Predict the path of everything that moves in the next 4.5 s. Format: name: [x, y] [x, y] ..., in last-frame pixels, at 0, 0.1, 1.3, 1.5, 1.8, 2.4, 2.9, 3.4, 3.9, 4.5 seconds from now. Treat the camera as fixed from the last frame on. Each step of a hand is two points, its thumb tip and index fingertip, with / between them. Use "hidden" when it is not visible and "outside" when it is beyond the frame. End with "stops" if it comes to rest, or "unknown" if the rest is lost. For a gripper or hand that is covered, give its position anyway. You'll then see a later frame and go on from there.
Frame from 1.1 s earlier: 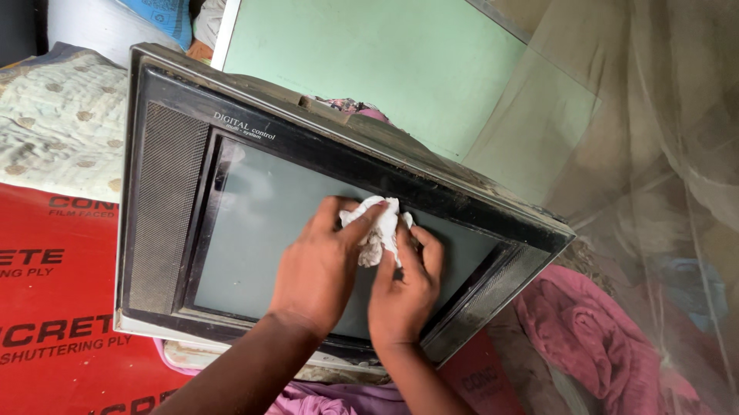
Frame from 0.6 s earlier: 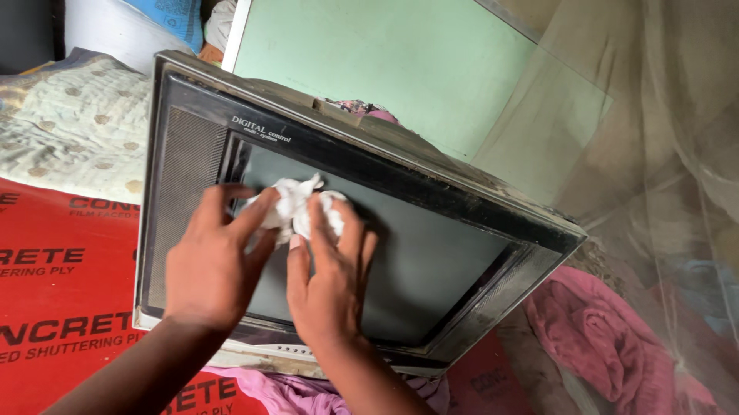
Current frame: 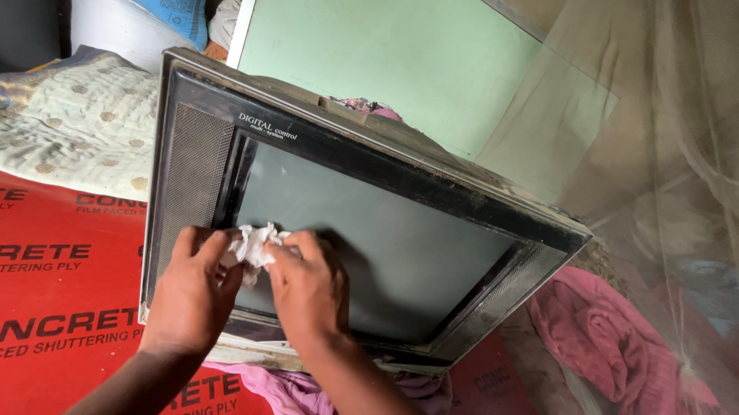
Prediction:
crumpled white tissue: [253, 248] [261, 221] [231, 124] [228, 114] [265, 149] [374, 206] [378, 224] [257, 216] [349, 228] [321, 222]
left hand: [242, 266]/[238, 234] [246, 243]/[238, 206] [219, 149]/[210, 114] [217, 139]/[214, 99] [254, 172]/[249, 143] [350, 223]/[362, 196] [351, 242]/[364, 212] [234, 228]/[238, 206] [332, 241]/[337, 218] [303, 235]/[301, 216]
right hand: [268, 262]/[269, 245] [275, 241]/[278, 219] [261, 159]/[248, 119] [254, 147]/[239, 107] [292, 171]/[274, 138] [396, 231]/[392, 199] [392, 243]/[393, 215] [285, 238]/[277, 212] [376, 247]/[370, 224] [331, 251]/[340, 220]

